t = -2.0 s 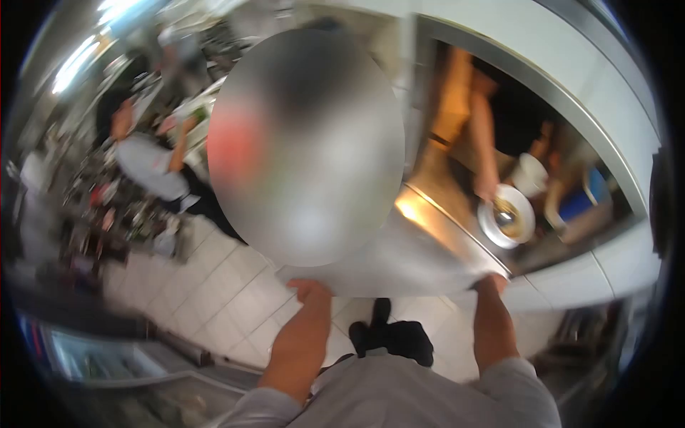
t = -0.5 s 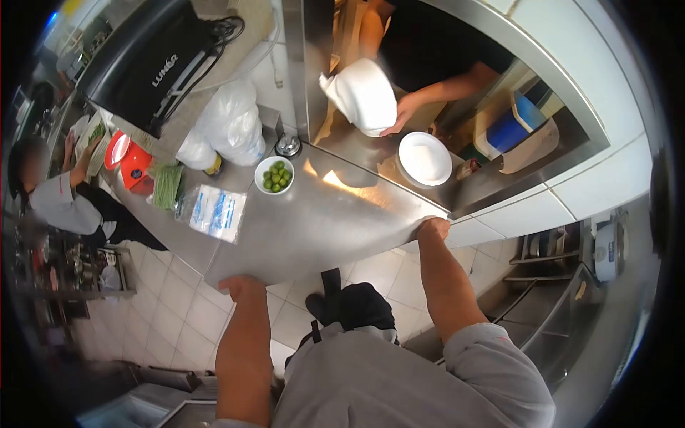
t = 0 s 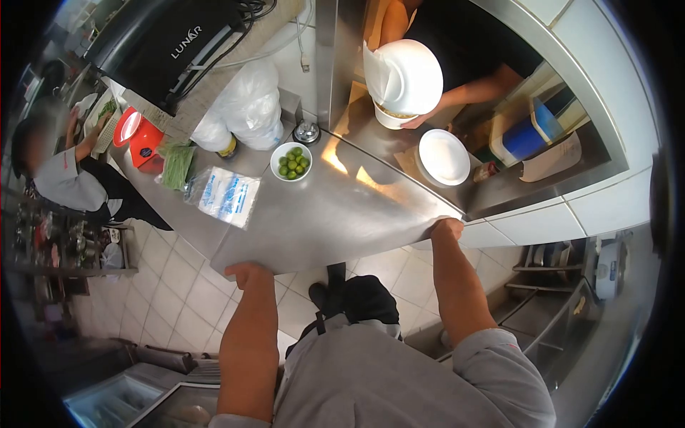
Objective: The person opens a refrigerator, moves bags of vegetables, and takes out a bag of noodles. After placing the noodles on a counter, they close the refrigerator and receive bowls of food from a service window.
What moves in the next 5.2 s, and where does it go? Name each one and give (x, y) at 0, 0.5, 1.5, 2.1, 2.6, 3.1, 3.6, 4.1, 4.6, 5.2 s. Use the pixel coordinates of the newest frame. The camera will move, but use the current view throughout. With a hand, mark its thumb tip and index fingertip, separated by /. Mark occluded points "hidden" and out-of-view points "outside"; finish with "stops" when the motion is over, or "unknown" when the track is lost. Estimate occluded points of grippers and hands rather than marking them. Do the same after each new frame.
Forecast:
right hand: (449, 217)/(447, 220) (446, 218)/(449, 221) (433, 230)/(443, 225) (443, 216)/(446, 219) (441, 218)/(442, 222) (443, 216)/(443, 218) (441, 217)/(447, 220) (444, 217)/(444, 219) (443, 219)/(444, 221) (435, 218)/(442, 221)

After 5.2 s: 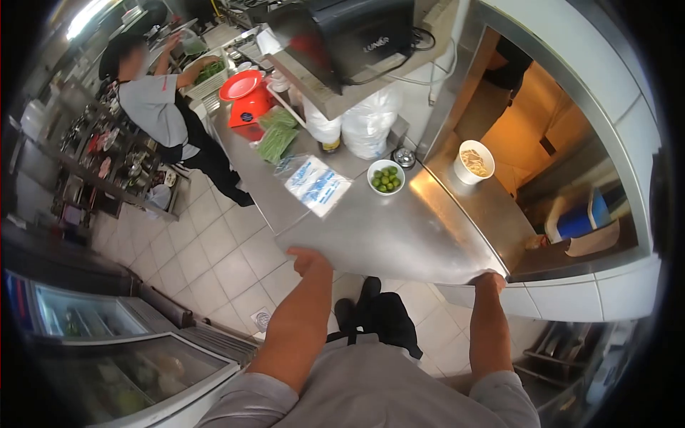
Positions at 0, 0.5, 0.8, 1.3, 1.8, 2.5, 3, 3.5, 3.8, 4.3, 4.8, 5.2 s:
left hand: (285, 246)/(307, 258) (285, 247)/(307, 258) (286, 248)/(304, 257) (325, 247)/(304, 252) (326, 243)/(300, 247) (317, 226)/(287, 237) (305, 228)/(279, 250) (302, 227)/(277, 248) (298, 229)/(272, 246) stops
right hand: (483, 270)/(488, 275) (496, 274)/(489, 276) (502, 272)/(492, 272) (480, 290)/(468, 297) (432, 243)/(433, 255) (384, 232)/(401, 236) (380, 232)/(394, 238) stops

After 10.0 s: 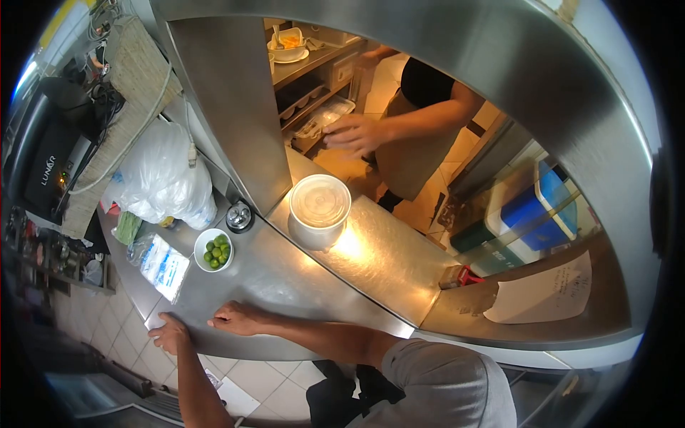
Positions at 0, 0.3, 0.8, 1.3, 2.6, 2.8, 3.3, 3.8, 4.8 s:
left hand: (162, 310)/(148, 329) (163, 310)/(148, 329) (164, 315)/(152, 317) (165, 318)/(155, 314) (163, 310)/(148, 329) (164, 310)/(148, 329) (168, 311)/(151, 325) (162, 309)/(148, 330) (159, 317)/(150, 320)
right hand: (211, 319)/(230, 316) (211, 318)/(231, 315) (212, 319)/(230, 316) (212, 318)/(230, 318) (216, 284)/(205, 305) stops

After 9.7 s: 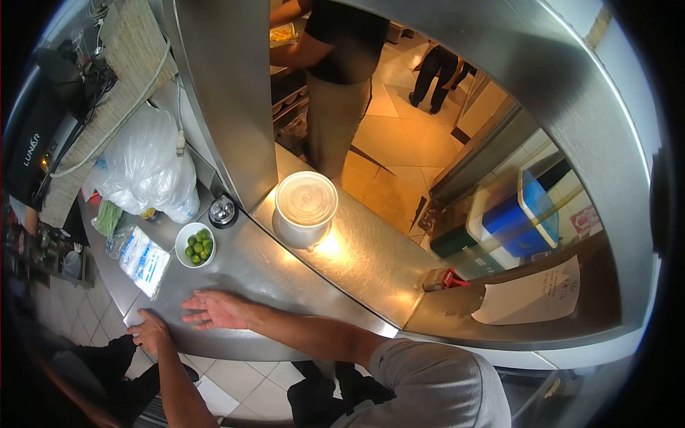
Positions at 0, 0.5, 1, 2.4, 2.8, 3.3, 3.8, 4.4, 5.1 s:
right hand: (197, 286)/(184, 297) (197, 285)/(184, 298) (197, 285)/(184, 297) (195, 275)/(177, 297) (191, 284)/(177, 296) (186, 286)/(174, 298) (195, 317)/(200, 336) stops

